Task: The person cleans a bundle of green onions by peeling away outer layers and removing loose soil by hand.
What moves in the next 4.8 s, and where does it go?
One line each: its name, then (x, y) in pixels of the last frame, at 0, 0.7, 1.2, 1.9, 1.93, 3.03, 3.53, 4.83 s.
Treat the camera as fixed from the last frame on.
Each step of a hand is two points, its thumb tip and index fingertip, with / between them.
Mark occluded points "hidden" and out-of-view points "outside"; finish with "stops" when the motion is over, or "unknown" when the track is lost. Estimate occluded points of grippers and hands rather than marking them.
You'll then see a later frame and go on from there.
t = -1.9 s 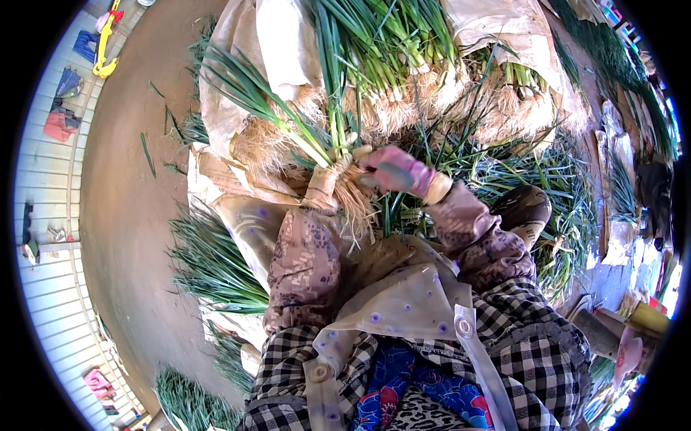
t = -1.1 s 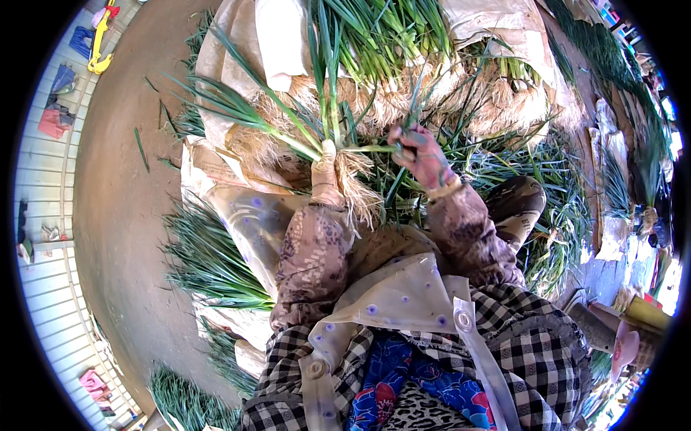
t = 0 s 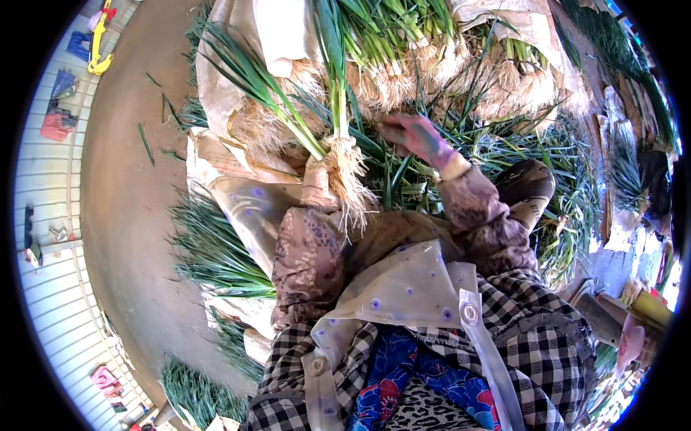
bunch of green onions: (318, 127) (326, 128) (335, 129) (336, 125) (333, 125) (337, 105) (298, 111) (322, 130)
left hand: (344, 144)/(348, 135) (341, 144)/(354, 142) (365, 141)/(364, 134) (368, 138)/(371, 138) (370, 138)/(372, 140) (373, 124)/(384, 113) (344, 108)/(345, 96) (361, 137)/(366, 132)
right hand: (404, 120)/(392, 120) (382, 120)/(383, 127) (381, 120)/(382, 108) (393, 142)/(394, 128) (391, 131)/(390, 123) (375, 76)/(378, 72) (371, 98)/(379, 99) (378, 126)/(372, 108)

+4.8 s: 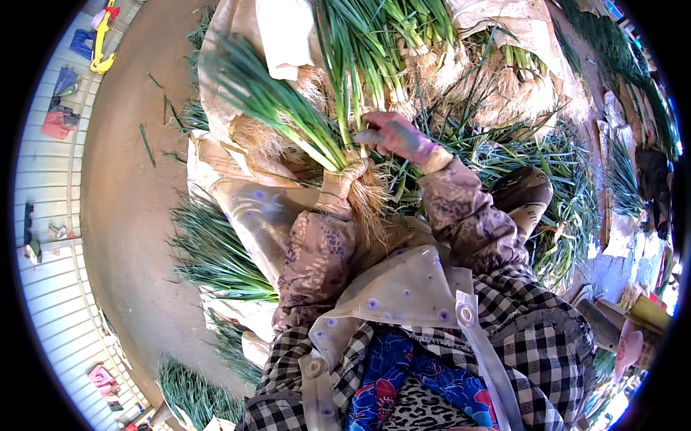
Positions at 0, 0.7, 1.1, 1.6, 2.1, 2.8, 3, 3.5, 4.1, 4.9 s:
bunch of green onions: (318, 140) (318, 142) (316, 142) (324, 142) (334, 144) (308, 151) (307, 142) (323, 127) (316, 128) (322, 146)
left hand: (357, 147)/(362, 142) (339, 157)/(349, 152) (348, 155)/(355, 154) (368, 160)/(364, 154) (366, 163)/(367, 160) (341, 168)/(334, 160) (342, 160)/(332, 148) (353, 149)/(357, 138) (351, 135)/(354, 131) (363, 159)/(365, 154)
right hand: (374, 135)/(367, 118) (362, 115)/(359, 117) (408, 130)/(408, 130) (406, 128)/(401, 120) (397, 120)/(394, 117) (346, 131)/(342, 131) (353, 129)/(357, 130) (368, 116)/(372, 114) (379, 156)/(369, 151) (381, 110)/(375, 113)

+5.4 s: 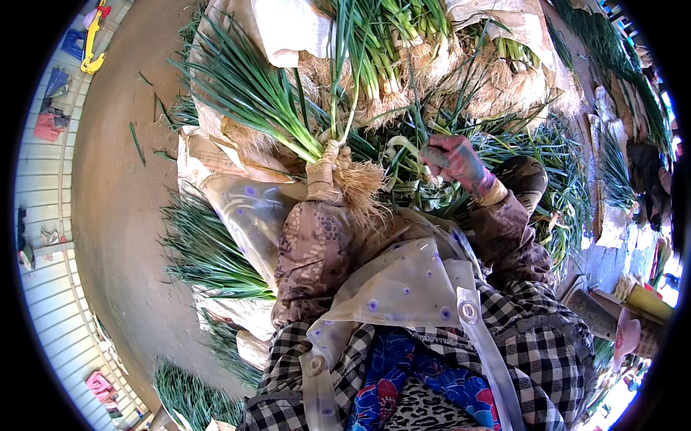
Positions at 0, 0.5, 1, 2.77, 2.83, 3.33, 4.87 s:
bunch of green onions: (302, 138) (302, 139) (279, 148) (255, 103) (251, 98) (309, 111) (307, 134)
left hand: (332, 144)/(335, 139) (337, 149)/(343, 151) (293, 164)/(305, 163) (291, 102)/(287, 84) (297, 98)/(293, 84) (344, 117)/(354, 123) (340, 144)/(341, 145)
right hand: (418, 158)/(418, 163) (360, 108)/(354, 105) (485, 84)/(479, 82) (415, 107)/(409, 105) (387, 106)/(388, 102) (363, 104)/(355, 107) (385, 133)/(368, 117)

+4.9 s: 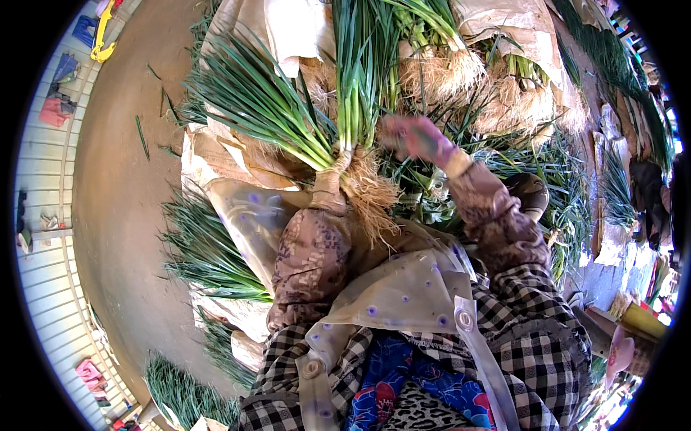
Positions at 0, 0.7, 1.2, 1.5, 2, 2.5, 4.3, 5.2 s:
bunch of green onions: (313, 142) (296, 165) (293, 162) (309, 164) (299, 165) (314, 162) (309, 158) (311, 164)
left hand: (345, 154)/(347, 155) (341, 156)/(345, 166) (321, 164)/(335, 161) (328, 175)/(338, 171) (315, 175)/(325, 170) (332, 170)/(339, 163) (351, 172)/(349, 165) (343, 179)/(344, 184)
right hand: (391, 146)/(375, 129) (419, 143)/(413, 142) (373, 115)/(360, 114) (327, 95)/(323, 97) (375, 139)/(367, 137) (436, 143)/(444, 116) (366, 151)/(370, 148) (348, 162)/(347, 165)

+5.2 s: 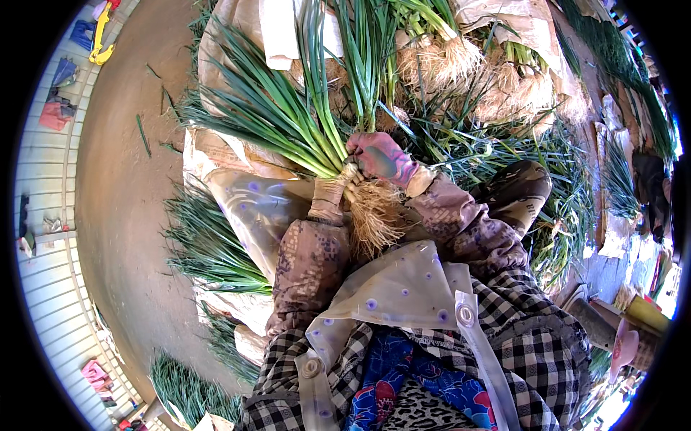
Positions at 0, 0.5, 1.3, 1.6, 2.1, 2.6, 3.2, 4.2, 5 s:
bunch of green onions: (318, 149) (309, 156) (320, 140) (289, 142) (314, 148) (307, 150) (321, 143) (316, 135) (327, 143)
left hand: (350, 164)/(351, 170) (345, 172)/(345, 160) (353, 156)/(362, 136) (319, 149)/(326, 137) (349, 154)/(350, 163) (340, 147)/(348, 140) (350, 165)/(354, 167) (355, 139)/(358, 136) (355, 154)/(358, 153)
right hand: (355, 146)/(354, 149) (398, 124)/(402, 120) (378, 122)/(379, 120) (375, 94)/(372, 96) (356, 137)/(360, 135) (432, 141)/(435, 136) (352, 115)/(348, 118) (422, 149)/(407, 141) (361, 149)/(367, 134)

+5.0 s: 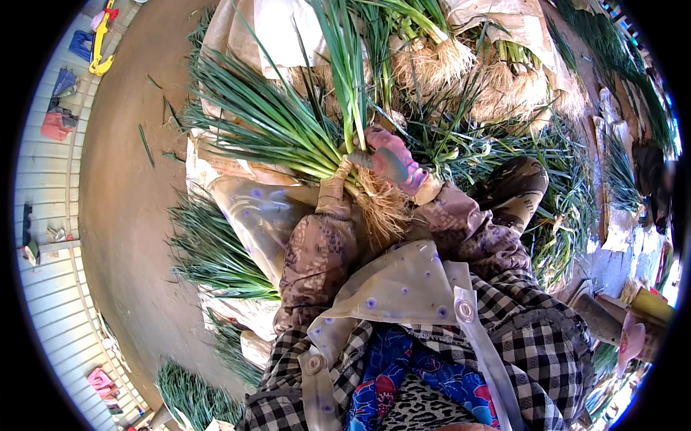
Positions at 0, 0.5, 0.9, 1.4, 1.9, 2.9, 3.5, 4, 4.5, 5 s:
bunch of green onions: (318, 153) (314, 154) (327, 152) (339, 151) (332, 133) (261, 145) (278, 129) (303, 115) (308, 139) (315, 147)
left hand: (347, 161)/(350, 160) (340, 158)/(350, 153) (351, 161)/(358, 160) (358, 155)/(365, 150) (343, 139)/(345, 134) (280, 148)/(291, 105) (296, 141)/(311, 123) (332, 125)/(336, 115) (339, 151)/(338, 149) (348, 155)/(344, 158)
right hand: (351, 157)/(357, 141) (400, 107)/(395, 110) (350, 134)/(346, 130) (383, 160)/(379, 150) (446, 160)/(438, 163) (370, 163)/(362, 161) (373, 112)/(379, 113) (399, 119)/(404, 109) (352, 144)/(354, 135) (364, 99)/(364, 103)

